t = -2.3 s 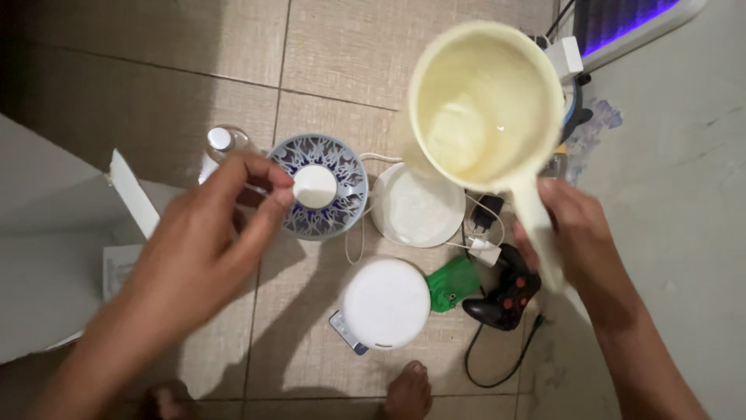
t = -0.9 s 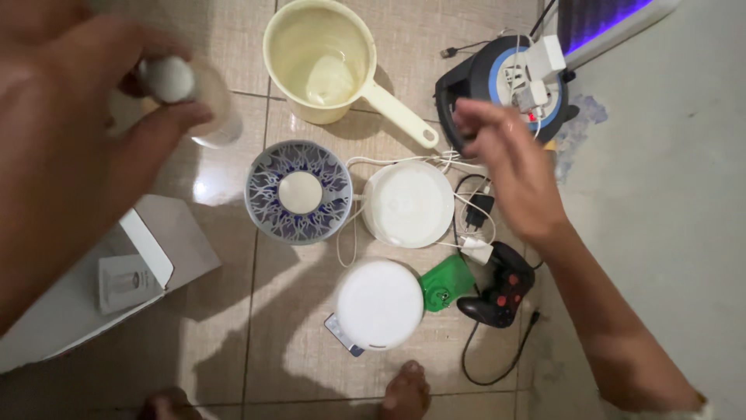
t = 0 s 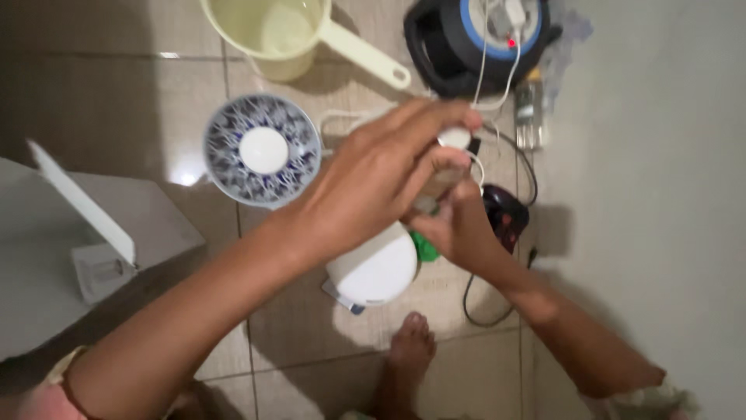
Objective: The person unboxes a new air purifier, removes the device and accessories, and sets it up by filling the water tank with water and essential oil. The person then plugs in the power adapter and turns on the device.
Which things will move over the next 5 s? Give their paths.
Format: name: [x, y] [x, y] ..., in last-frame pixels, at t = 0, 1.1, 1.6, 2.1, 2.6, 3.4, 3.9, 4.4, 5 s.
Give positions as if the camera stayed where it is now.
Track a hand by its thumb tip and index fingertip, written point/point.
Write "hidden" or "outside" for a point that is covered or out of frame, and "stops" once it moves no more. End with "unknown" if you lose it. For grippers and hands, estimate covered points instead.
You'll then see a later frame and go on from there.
clear essential oil bottle: [438, 181] [416, 197] [423, 205] [440, 213] [408, 206] [374, 194] [368, 196] [357, 202] [347, 209]
silver bottle cap: [455, 139] [465, 181] [471, 189] [497, 203] [444, 194] [417, 170] [411, 170] stops
left hand: [445, 167]/[466, 126] [435, 230]/[427, 162] [430, 247]/[451, 179] [433, 255]/[474, 174] [418, 249]/[432, 181] [389, 223]/[369, 159] [376, 214]/[364, 159] [364, 210]/[363, 162] [359, 215]/[360, 165]
right hand: [403, 214]/[414, 175] [432, 169]/[487, 192] [448, 213]/[499, 200] [472, 208]/[547, 204] [457, 233]/[441, 177] [419, 187]/[413, 156] [414, 187]/[404, 156] [413, 188]/[403, 158] [411, 190]/[400, 162]

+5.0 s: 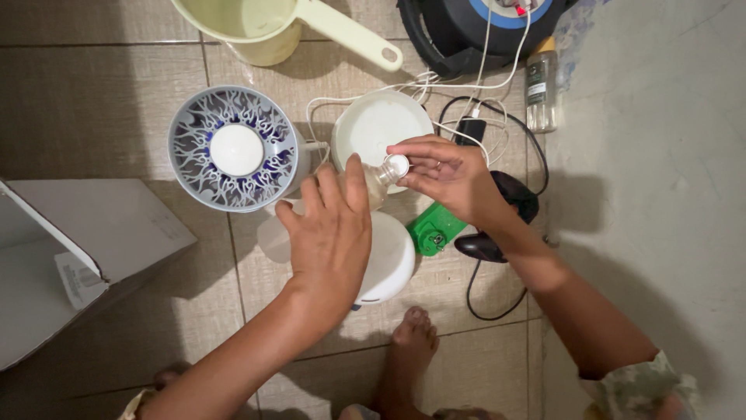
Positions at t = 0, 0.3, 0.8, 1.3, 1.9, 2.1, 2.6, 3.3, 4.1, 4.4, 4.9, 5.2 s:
clear essential oil bottle: [333, 205] [331, 208] [330, 209] [360, 194] [361, 177] [359, 175] [366, 175] [371, 173] [377, 160] [361, 172] [351, 183] [348, 185]
silver bottle cap: [397, 166] [397, 166] [397, 165] [406, 160] [414, 134] [410, 138] [411, 133] [422, 141] [432, 122] [411, 140] [413, 145] [410, 147]
left hand: [348, 210]/[346, 156] [346, 206]/[346, 155] [348, 208]/[346, 155] [373, 212]/[350, 155] [376, 201]/[336, 136] [375, 199]/[337, 136] [377, 200]/[341, 137] [373, 193]/[358, 138] [386, 192]/[365, 120] [368, 189]/[356, 130] [358, 187]/[355, 136] [357, 190]/[355, 137]
right hand: [404, 181]/[392, 149] [404, 180]/[391, 151] [404, 178]/[391, 150] [412, 177]/[402, 143] [425, 146]/[407, 119] [421, 147]/[401, 127] [424, 148]/[405, 120] [424, 163]/[415, 126] [432, 142]/[420, 98] [416, 161]/[405, 123] [415, 164]/[406, 130] [415, 165]/[406, 133]

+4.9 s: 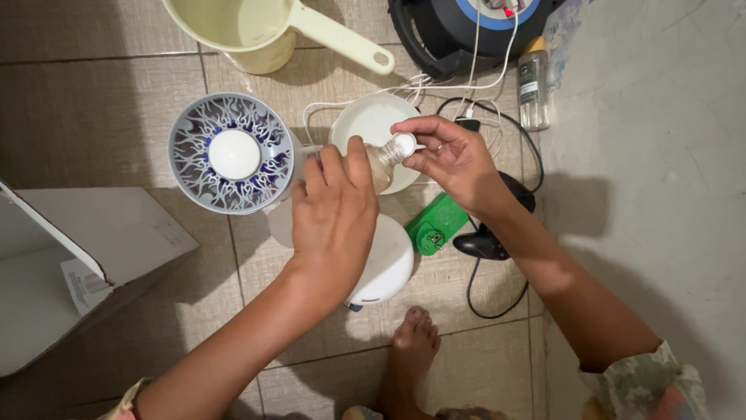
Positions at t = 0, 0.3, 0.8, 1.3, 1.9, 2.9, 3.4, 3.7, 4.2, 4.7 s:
clear essential oil bottle: [344, 183] [341, 185] [334, 191] [333, 192] [378, 174] [377, 169] [390, 186] [388, 182] [387, 193] [392, 197]
silver bottle cap: [403, 145] [401, 147] [401, 148] [401, 149] [414, 138] [394, 143] [404, 130] [411, 134] [420, 140] [427, 150]
left hand: [351, 187]/[346, 138] [350, 190]/[346, 138] [354, 190]/[349, 140] [355, 194]/[348, 142] [385, 204]/[356, 140] [389, 196]/[365, 123] [401, 211]/[403, 132] [398, 198]/[401, 134] [400, 189]/[409, 139] [406, 202]/[417, 150]
right hand: [407, 164]/[397, 131] [406, 165]/[396, 134] [406, 164]/[395, 134] [405, 165]/[394, 135] [418, 155]/[403, 120] [409, 169]/[380, 136] [391, 155]/[408, 114] [388, 98]/[428, 120] [402, 115]/[454, 148] [406, 119]/[446, 139]

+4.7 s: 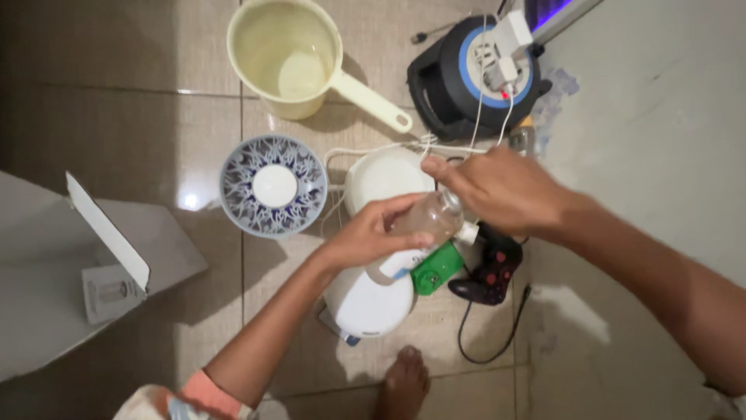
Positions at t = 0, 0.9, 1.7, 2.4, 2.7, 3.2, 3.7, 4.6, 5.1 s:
clear essential oil bottle: [414, 237] [410, 242] [410, 227] [407, 221] [315, 289] [280, 285] stops
silver bottle cap: [450, 199] [451, 193] [444, 183] [420, 152] [317, 283] [276, 294] stops
round white purifier lid: [369, 299] [369, 299] [369, 299] [369, 299] [369, 299] [376, 296] [373, 297] [418, 195] [400, 189]
left hand: [429, 242]/[439, 198] [424, 237]/[445, 207] [426, 226]/[433, 180] [405, 233]/[400, 177] [322, 317]/[317, 259] [280, 305]/[266, 256] [360, 327]/[325, 303] [402, 233]/[364, 194] [393, 233]/[371, 200]
right hand: [437, 172]/[466, 192] [451, 194]/[471, 181] [442, 149]/[460, 181] [390, 282]/[404, 193] [418, 265]/[418, 223] [407, 288]/[411, 257] [393, 301]/[403, 260] [445, 198]/[456, 157] [437, 194]/[440, 158]

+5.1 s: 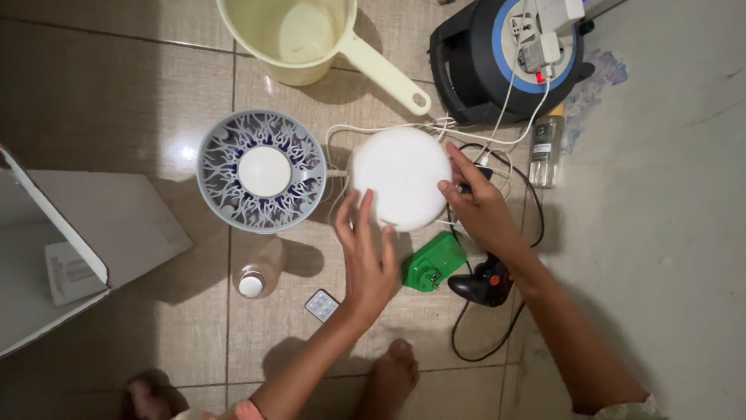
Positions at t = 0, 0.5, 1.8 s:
small remote control: [323, 307] [323, 307] [340, 322]
left hand: [388, 229]/[366, 190] [382, 244]/[372, 206] [326, 324]/[335, 298]
right hand: [440, 187]/[448, 146] [439, 186]/[446, 145] [355, 322]/[347, 282]

